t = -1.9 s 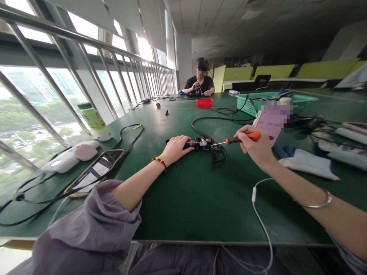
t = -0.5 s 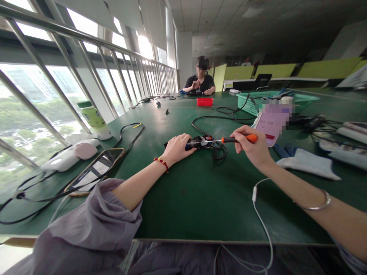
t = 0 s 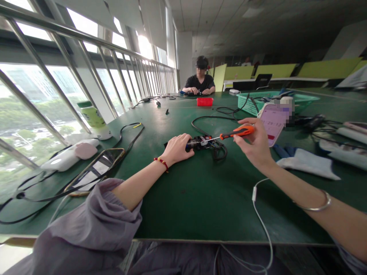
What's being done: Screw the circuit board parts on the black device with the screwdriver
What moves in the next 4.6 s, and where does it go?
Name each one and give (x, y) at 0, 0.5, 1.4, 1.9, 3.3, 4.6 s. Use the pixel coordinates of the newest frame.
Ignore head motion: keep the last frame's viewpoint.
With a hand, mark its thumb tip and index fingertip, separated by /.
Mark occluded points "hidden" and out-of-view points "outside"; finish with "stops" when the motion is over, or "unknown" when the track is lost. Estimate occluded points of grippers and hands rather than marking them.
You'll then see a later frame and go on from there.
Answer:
orange and black screwdriver: (229, 135) (229, 139) (228, 136) (228, 140) (229, 144) (227, 146)
right hand: (233, 136)/(240, 126) (232, 135)/(237, 129) (235, 137)/(241, 126) (230, 138)/(234, 131) (232, 141)/(234, 138) (229, 144)/(229, 140)

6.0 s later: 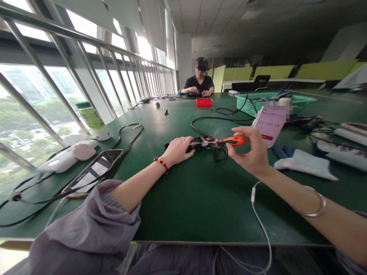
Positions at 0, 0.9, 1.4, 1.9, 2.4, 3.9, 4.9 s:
left hand: (194, 150)/(193, 142) (195, 150)/(193, 142) (194, 149)/(193, 142) (194, 150)/(193, 142) (194, 150)/(193, 142) (207, 154)/(208, 155) (193, 144)/(189, 143)
right hand: (229, 144)/(231, 133) (228, 141)/(230, 137) (231, 140)/(236, 131) (230, 139)/(234, 132) (230, 138)/(233, 132) (231, 139)/(236, 127) (234, 137)/(240, 125)

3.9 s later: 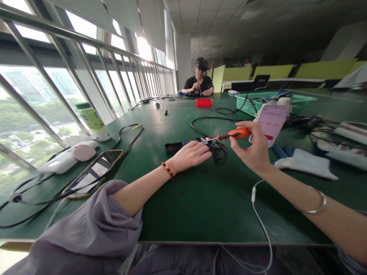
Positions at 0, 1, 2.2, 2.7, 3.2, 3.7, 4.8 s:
left hand: (207, 154)/(208, 155) (193, 144)/(189, 143) (194, 150)/(189, 143) (194, 150)/(190, 143) unknown
right hand: (230, 139)/(236, 128) (234, 137)/(240, 125) (229, 139)/(233, 134) (231, 139)/(237, 128) (229, 139)/(232, 136) (232, 139)/(236, 128) (232, 137)/(237, 126)

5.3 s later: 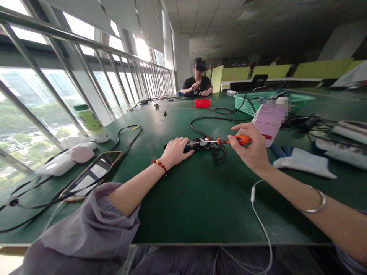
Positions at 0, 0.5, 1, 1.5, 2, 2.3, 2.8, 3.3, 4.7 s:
right hand: (229, 138)/(232, 132) (230, 136)/(234, 131) (230, 138)/(235, 128) (228, 138)/(231, 135) (230, 137)/(237, 125) (230, 136)/(233, 132) (232, 136)/(238, 126) (229, 137)/(232, 135) (230, 136)/(235, 128)

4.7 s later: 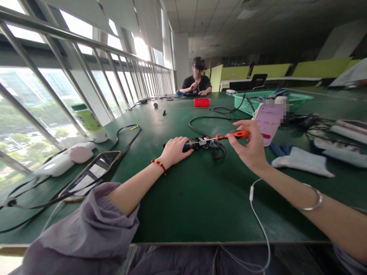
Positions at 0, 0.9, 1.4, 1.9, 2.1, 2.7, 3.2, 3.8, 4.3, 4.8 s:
right hand: (228, 136)/(234, 128) (227, 138)/(230, 132) (233, 132)/(232, 130) (232, 135)/(239, 124) (229, 135)/(231, 135) (232, 135)/(237, 126) (229, 134)/(233, 131) (230, 136)/(237, 126) (230, 135)/(232, 129) (233, 133)/(235, 120)

